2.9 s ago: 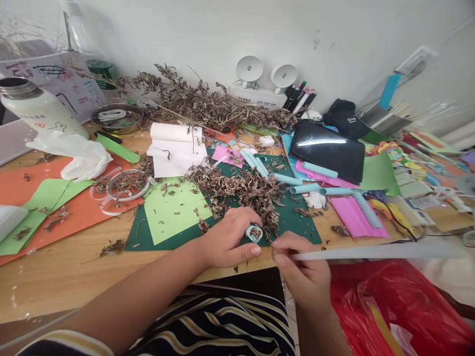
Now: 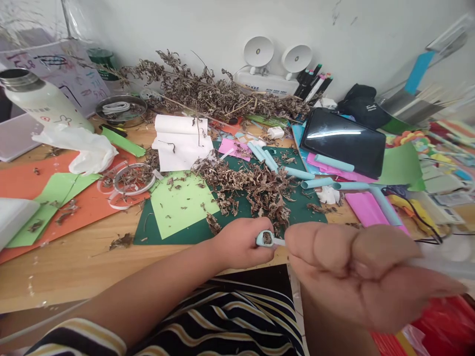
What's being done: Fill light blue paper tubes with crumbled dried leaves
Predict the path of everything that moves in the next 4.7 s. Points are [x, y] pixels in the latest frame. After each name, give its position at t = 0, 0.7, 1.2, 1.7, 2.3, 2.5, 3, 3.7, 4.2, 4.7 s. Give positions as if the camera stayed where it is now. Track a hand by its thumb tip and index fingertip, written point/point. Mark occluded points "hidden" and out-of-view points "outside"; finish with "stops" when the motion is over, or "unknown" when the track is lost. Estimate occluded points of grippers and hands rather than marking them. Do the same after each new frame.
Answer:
long translucent glue stick: [408, 263] [386, 241] [385, 248] [372, 243] [396, 254] [388, 252] [393, 256] [370, 236] [387, 257] [365, 253]
left hand: [270, 248]/[266, 245] [270, 250]/[270, 245] [270, 250]/[267, 244] [269, 252]/[269, 246] [270, 252]/[267, 246] [271, 252]/[268, 246] [270, 252]/[268, 246] [270, 253]/[267, 247] [271, 253]/[270, 246] [272, 251]/[276, 243]
right hand: [418, 273]/[353, 276] [392, 248]/[335, 258] [419, 263]/[352, 269] [381, 252]/[330, 263] [385, 265]/[336, 270] [390, 264]/[337, 267] [405, 267]/[342, 268] [370, 254]/[328, 263] [372, 272]/[332, 273] [367, 289]/[323, 270]

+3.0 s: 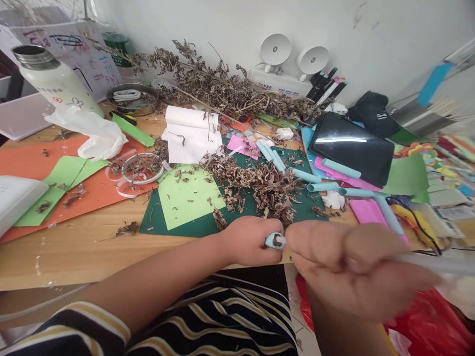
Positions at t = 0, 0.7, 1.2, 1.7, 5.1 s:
long translucent glue stick: [412, 260] [388, 239] [406, 260] [382, 255] [315, 213]
left hand: [276, 250]/[273, 244] [275, 251]/[273, 244] [277, 250]/[276, 244] [278, 248]/[283, 241] [283, 254]/[271, 230]
right hand: [448, 268]/[362, 267] [409, 253]/[348, 261] [412, 271]/[352, 272] [407, 286]/[342, 269] unknown

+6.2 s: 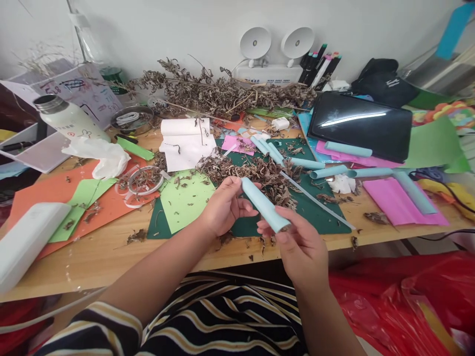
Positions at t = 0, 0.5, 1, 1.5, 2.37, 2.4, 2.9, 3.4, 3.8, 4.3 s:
light blue paper tube stuffed with leaves: [264, 205] [269, 209] [270, 215] [264, 236] [286, 238] [290, 241] [307, 236] [293, 221] [294, 244] [253, 242]
left hand: [242, 179]/[240, 187] [251, 188]/[240, 188] [259, 209]/[266, 196] [278, 256]/[272, 235] [290, 305]/[291, 197] [291, 304]/[291, 194] [315, 277]/[313, 178] [285, 203]/[304, 169] [322, 278]/[318, 225] [269, 242]/[258, 248]
right hand: [276, 234]/[278, 211] [289, 245]/[286, 221] [284, 236]/[289, 225] [260, 249]/[261, 214] [382, 261]/[324, 161] [376, 262]/[320, 164] [350, 235]/[312, 170] [376, 218]/[308, 158] [364, 223]/[327, 178] [318, 205]/[325, 205]

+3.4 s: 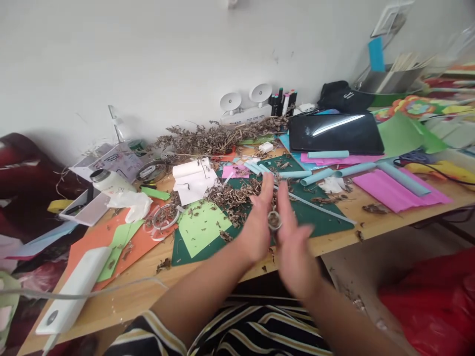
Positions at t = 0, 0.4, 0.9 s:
light blue paper tube stuffed with leaves: [274, 220] [287, 241] [259, 250]
left hand: [259, 207]/[275, 182] [306, 259]/[296, 220] [271, 246]/[264, 254]
right hand: [318, 204]/[275, 174] [332, 212]/[301, 184] [316, 209]/[324, 207]

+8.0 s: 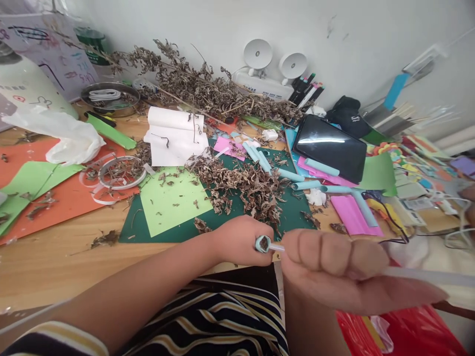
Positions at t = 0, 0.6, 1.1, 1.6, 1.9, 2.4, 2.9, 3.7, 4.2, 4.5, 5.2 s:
light blue paper tube stuffed with leaves: [262, 244] [262, 242] [262, 240] [259, 242] [258, 243] [244, 228] [246, 227] [239, 206] [237, 202] [238, 200] [238, 207]
long translucent glue stick: [393, 273] hidden [412, 246] hidden [429, 239] [313, 177] [329, 191] stops
pinch of dried brown leaves: hidden hidden hidden hidden hidden hidden hidden [265, 213] [256, 217] stops
right hand: outside/[371, 275] [382, 298]/[315, 276] [443, 258]/[353, 255] [369, 266]/[307, 259] [449, 230]/[377, 232] [292, 198]/[297, 184] [276, 208]/[273, 199] [277, 217]/[268, 205] [257, 210]/[259, 214] [259, 207]/[261, 212] [263, 210]/[261, 214]

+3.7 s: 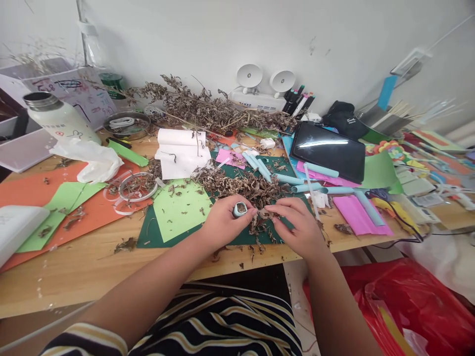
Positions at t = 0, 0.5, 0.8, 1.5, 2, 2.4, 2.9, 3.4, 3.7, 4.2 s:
light blue paper tube stuffed with leaves: [240, 210] [238, 206] [238, 204] [238, 210] [238, 213] [182, 167] [222, 185] [267, 230] [263, 230] hidden
pinch of dried brown leaves: [263, 215] [257, 219] [258, 219] [257, 221] [257, 221] [305, 197] [302, 202] [275, 221] [273, 227] hidden
left hand: [255, 209]/[252, 212] [256, 207]/[247, 211] [254, 209]/[247, 211] [254, 219]/[245, 218] [254, 221]/[247, 223] [197, 169]/[188, 169] [243, 192]/[235, 189] [280, 240]/[274, 233] [273, 244]/[274, 235] [272, 225]/[271, 234]
right hand: [276, 218]/[266, 207] [256, 212]/[259, 217] [257, 209]/[261, 214] [261, 212]/[260, 215] [262, 217]/[263, 222] [311, 197]/[300, 196] [303, 201]/[305, 196] [281, 215]/[286, 216] [272, 227]/[268, 227] [282, 231]/[270, 228]

